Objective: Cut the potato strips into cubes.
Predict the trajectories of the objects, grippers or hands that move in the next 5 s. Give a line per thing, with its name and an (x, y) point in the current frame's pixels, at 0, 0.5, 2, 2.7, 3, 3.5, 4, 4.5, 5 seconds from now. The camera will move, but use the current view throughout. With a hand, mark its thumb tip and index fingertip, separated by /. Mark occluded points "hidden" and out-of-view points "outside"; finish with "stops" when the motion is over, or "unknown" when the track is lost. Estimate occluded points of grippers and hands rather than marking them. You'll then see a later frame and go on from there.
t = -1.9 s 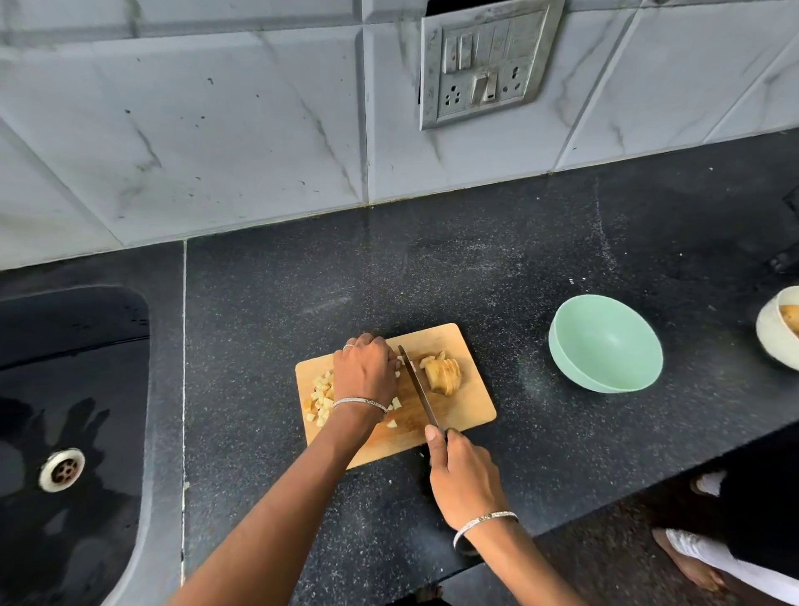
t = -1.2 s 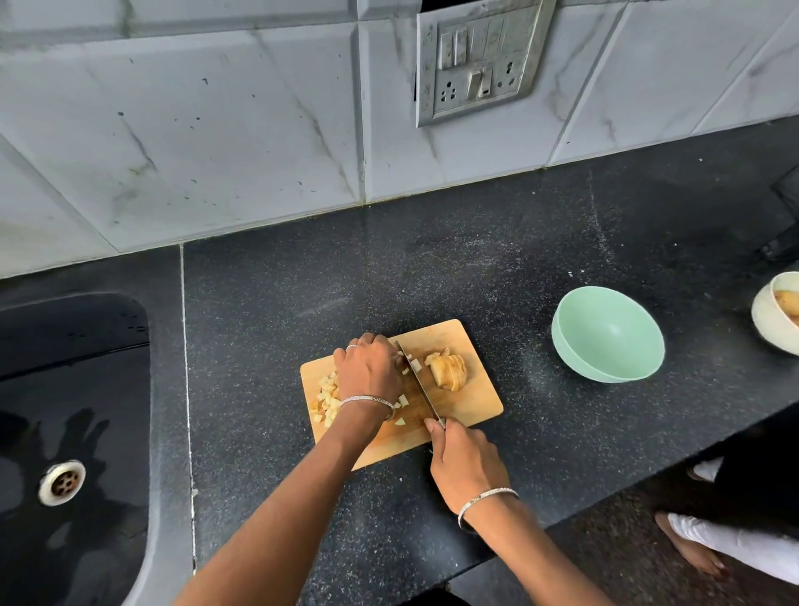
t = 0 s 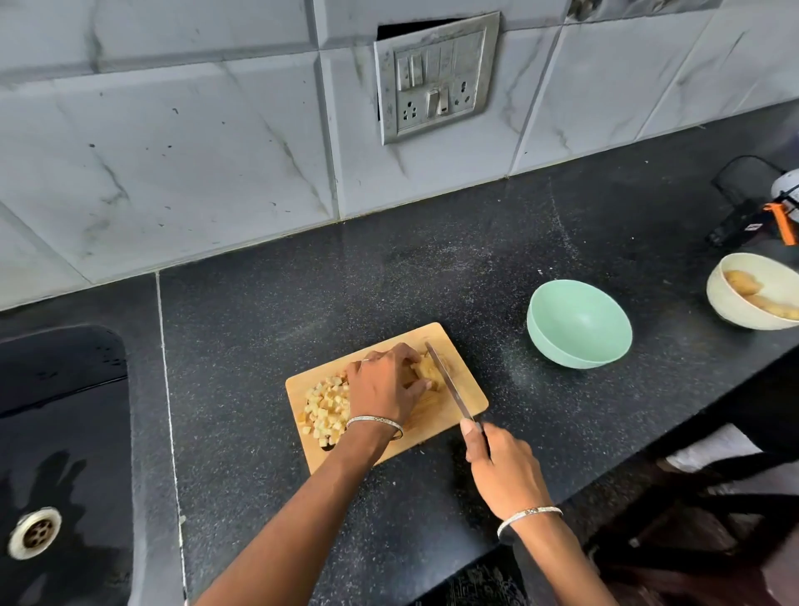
kitchen knife: (456, 394) (445, 394) (451, 391) (442, 398) (432, 400) (426, 400) (424, 400) (417, 395) (428, 408)
potato strips being diced: (423, 371) (421, 371) (424, 371) (414, 380) (412, 382) (404, 381) stops
left hand: (431, 375)/(417, 355) (433, 380)/(415, 364) (431, 380)/(412, 367) (426, 390)/(410, 367) (421, 390)/(407, 378) (412, 388)/(395, 366) (408, 387)/(393, 373) stops
right hand: (467, 419)/(468, 450) (457, 420)/(457, 446) (469, 414)/(471, 449) (457, 426)/(465, 450) (448, 432)/(459, 456) (442, 429)/(451, 452) (443, 425)/(452, 452) (431, 420)/(436, 438) (448, 434)/(455, 461)

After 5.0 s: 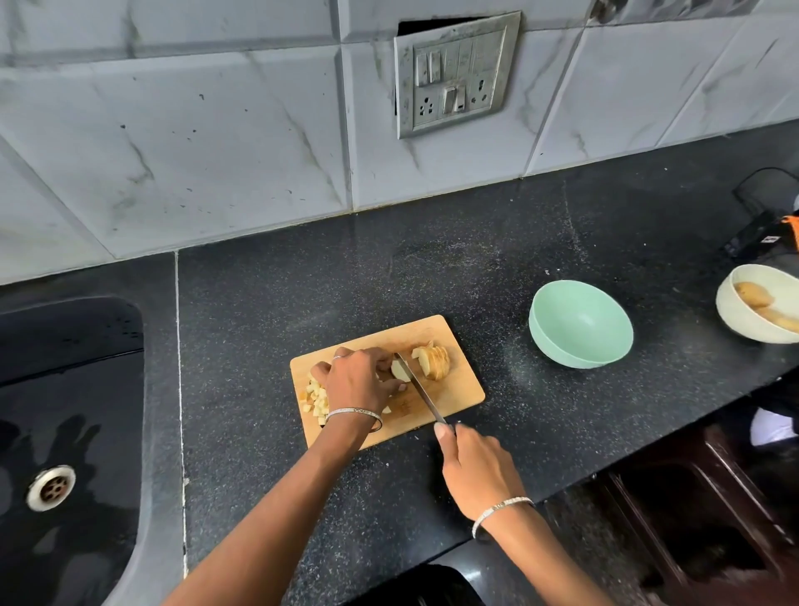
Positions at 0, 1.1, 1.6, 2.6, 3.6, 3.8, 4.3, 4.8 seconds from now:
kitchen knife: (424, 395) (427, 412) (428, 396) (419, 390) (437, 381) (425, 388) (413, 384) (417, 389)
potato strips being diced: (401, 370) (400, 370) (401, 372) (378, 386) (398, 358) (397, 361) (393, 361) (388, 366)
left hand: (405, 377)/(391, 358) (398, 373)/(383, 366) (391, 376)/(390, 371) (372, 349)/(380, 345) (399, 352)/(394, 346) (393, 357)/(391, 352) (382, 358)/(387, 365) (384, 358)/(385, 357)
right hand: (441, 420)/(447, 448) (448, 442)/(456, 464) (438, 425)/(447, 446) (431, 414)/(431, 449) (448, 413)/(447, 441) (438, 417)/(441, 447) (422, 409)/(429, 425) (432, 414)/(439, 440)

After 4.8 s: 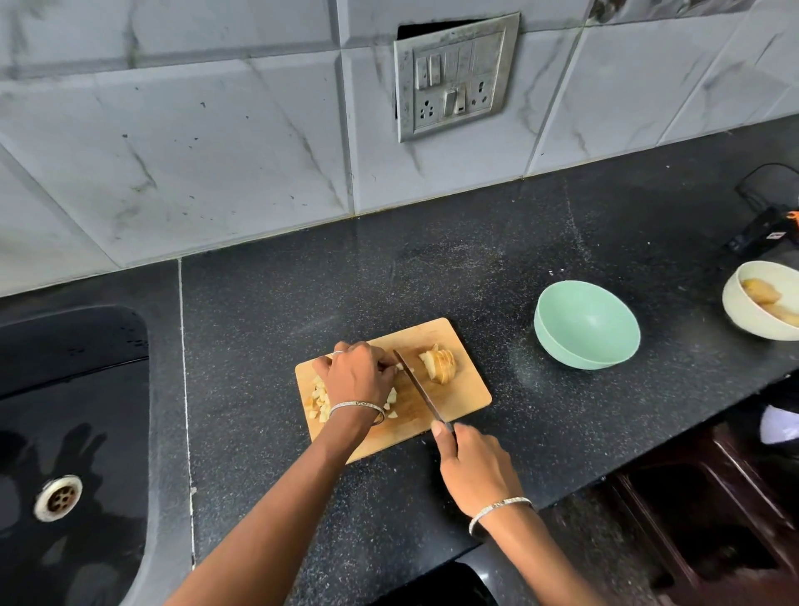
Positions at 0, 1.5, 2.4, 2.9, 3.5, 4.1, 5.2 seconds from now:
kitchen knife: (423, 394) (463, 385) (461, 388) (456, 385) (445, 397) (445, 404) (428, 392)
potato strips being diced: (393, 370) (432, 363) (427, 366) (420, 372) (420, 372) (419, 376) (414, 375)
left hand: (390, 362)/(390, 362) (444, 373)/(433, 345) (434, 378)/(420, 358) (426, 376)/(415, 355) (424, 378)/(415, 353) (424, 380)/(415, 353) (410, 377)/(404, 361)
right hand: (439, 419)/(447, 444) (477, 413)/(476, 443) (479, 415)/(479, 444) (468, 413)/(468, 434) (458, 422)/(463, 440) (460, 433)/(465, 451) (440, 419)/(446, 440)

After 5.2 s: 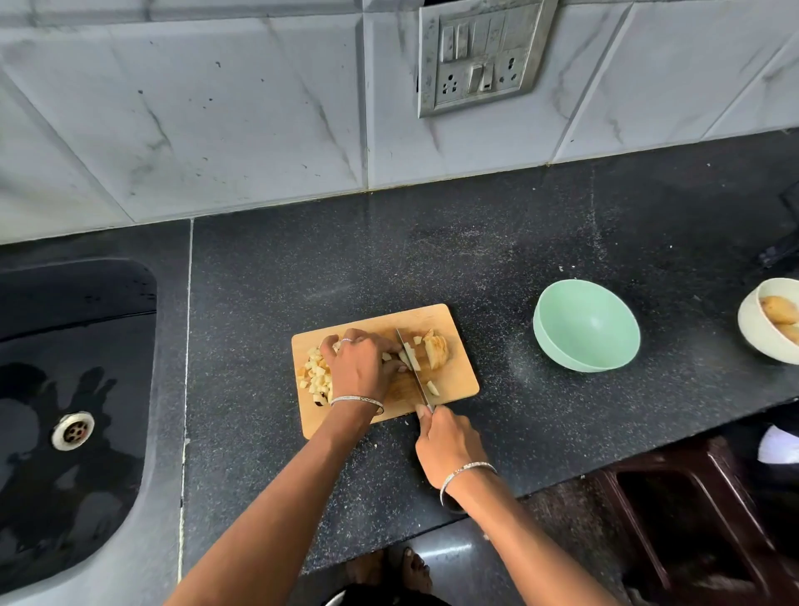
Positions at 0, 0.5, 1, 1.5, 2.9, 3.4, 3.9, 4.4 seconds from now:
kitchen knife: (416, 376) (436, 383) (438, 389) (412, 382) (436, 370) (429, 371) (432, 373) (418, 376)
potato strips being diced: (406, 357) (408, 358) (412, 357) (385, 355) (406, 341) (401, 342) (394, 347) (389, 363)
left hand: (401, 359)/(397, 343) (399, 361)/(391, 353) (408, 363)/(405, 353) (377, 360)/(386, 334) (403, 338)/(408, 334) (399, 338)/(403, 339) (390, 339)/(384, 345) (377, 319)/(383, 315)
right hand: (424, 403)/(428, 424) (450, 410)/(455, 426) (453, 418)/(458, 438) (419, 401)/(420, 429) (447, 397)/(445, 421) (438, 396)/(442, 419) (441, 399)/(446, 415) (428, 404)/(433, 423)

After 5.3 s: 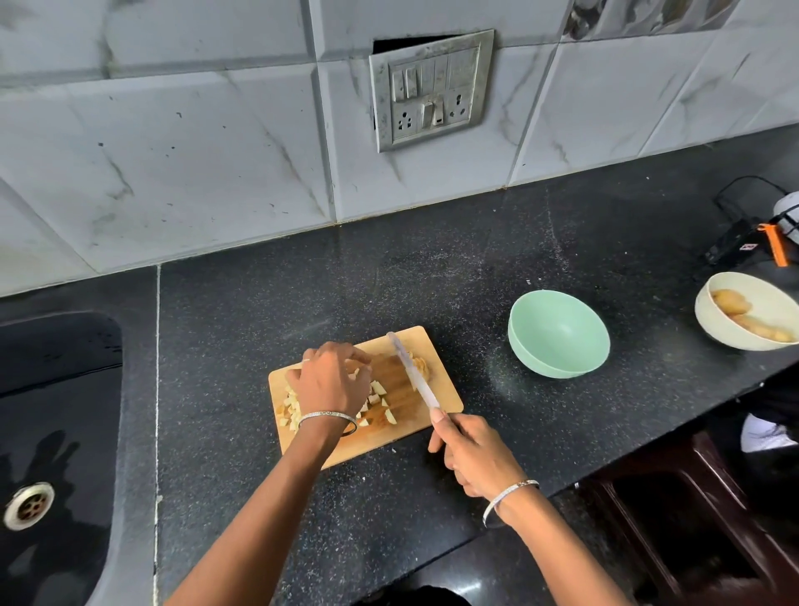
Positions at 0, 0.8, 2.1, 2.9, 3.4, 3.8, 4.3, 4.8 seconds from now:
kitchen knife: (419, 381) (437, 390) (423, 402) (423, 418) (419, 403) (411, 404) (423, 425) (434, 411)
potato strips being diced: (375, 394) (411, 375) (403, 377) stops
left hand: (364, 363)/(368, 359) (423, 377)/(410, 355) (407, 384)/(398, 358) (406, 386)/(396, 361) (398, 383)/(393, 358) (394, 386)/(393, 369) (397, 385)/(388, 372) (380, 378)/(378, 376)
right hand: (435, 406)/(439, 449) (450, 416)/(446, 452) (433, 427)/(435, 452) (431, 446)/(434, 468) (431, 428)/(433, 456) (422, 428)/(425, 451) (436, 451)/(442, 473) (444, 431)/(453, 449)

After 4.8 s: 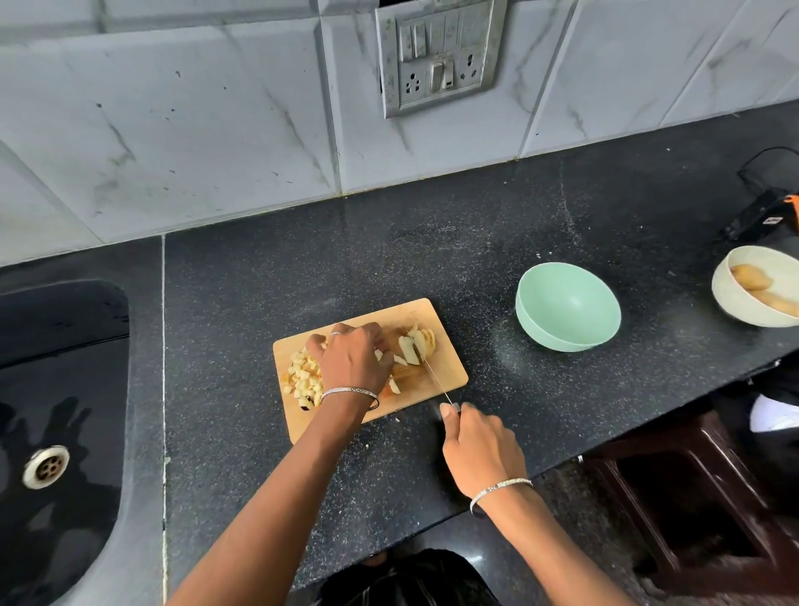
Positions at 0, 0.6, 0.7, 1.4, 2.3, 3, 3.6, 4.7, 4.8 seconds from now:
kitchen knife: (438, 381) (431, 373) (435, 373) (395, 378) (428, 362) (419, 371) (420, 369) (419, 370) (436, 365)
potato strips being diced: (407, 351) (407, 351) (407, 351) (374, 364) (390, 350) (391, 343) (391, 344) (375, 375) (375, 375)
left hand: (384, 348)/(382, 347) (373, 342)/(373, 322) (375, 342)/(377, 328) (351, 340)/(360, 327) (398, 344)/(392, 343) (386, 340)/(385, 344) (386, 340)/(384, 347) (369, 319)/(377, 310) (378, 317)/(384, 307)
right hand: (448, 400)/(456, 419) (441, 396)/(447, 417) (447, 398)/(455, 415) (412, 406)/(421, 433) (440, 392)/(441, 417) (431, 399)/(437, 429) (432, 394)/(443, 427) (431, 394)/(438, 415) (445, 387)/(450, 411)

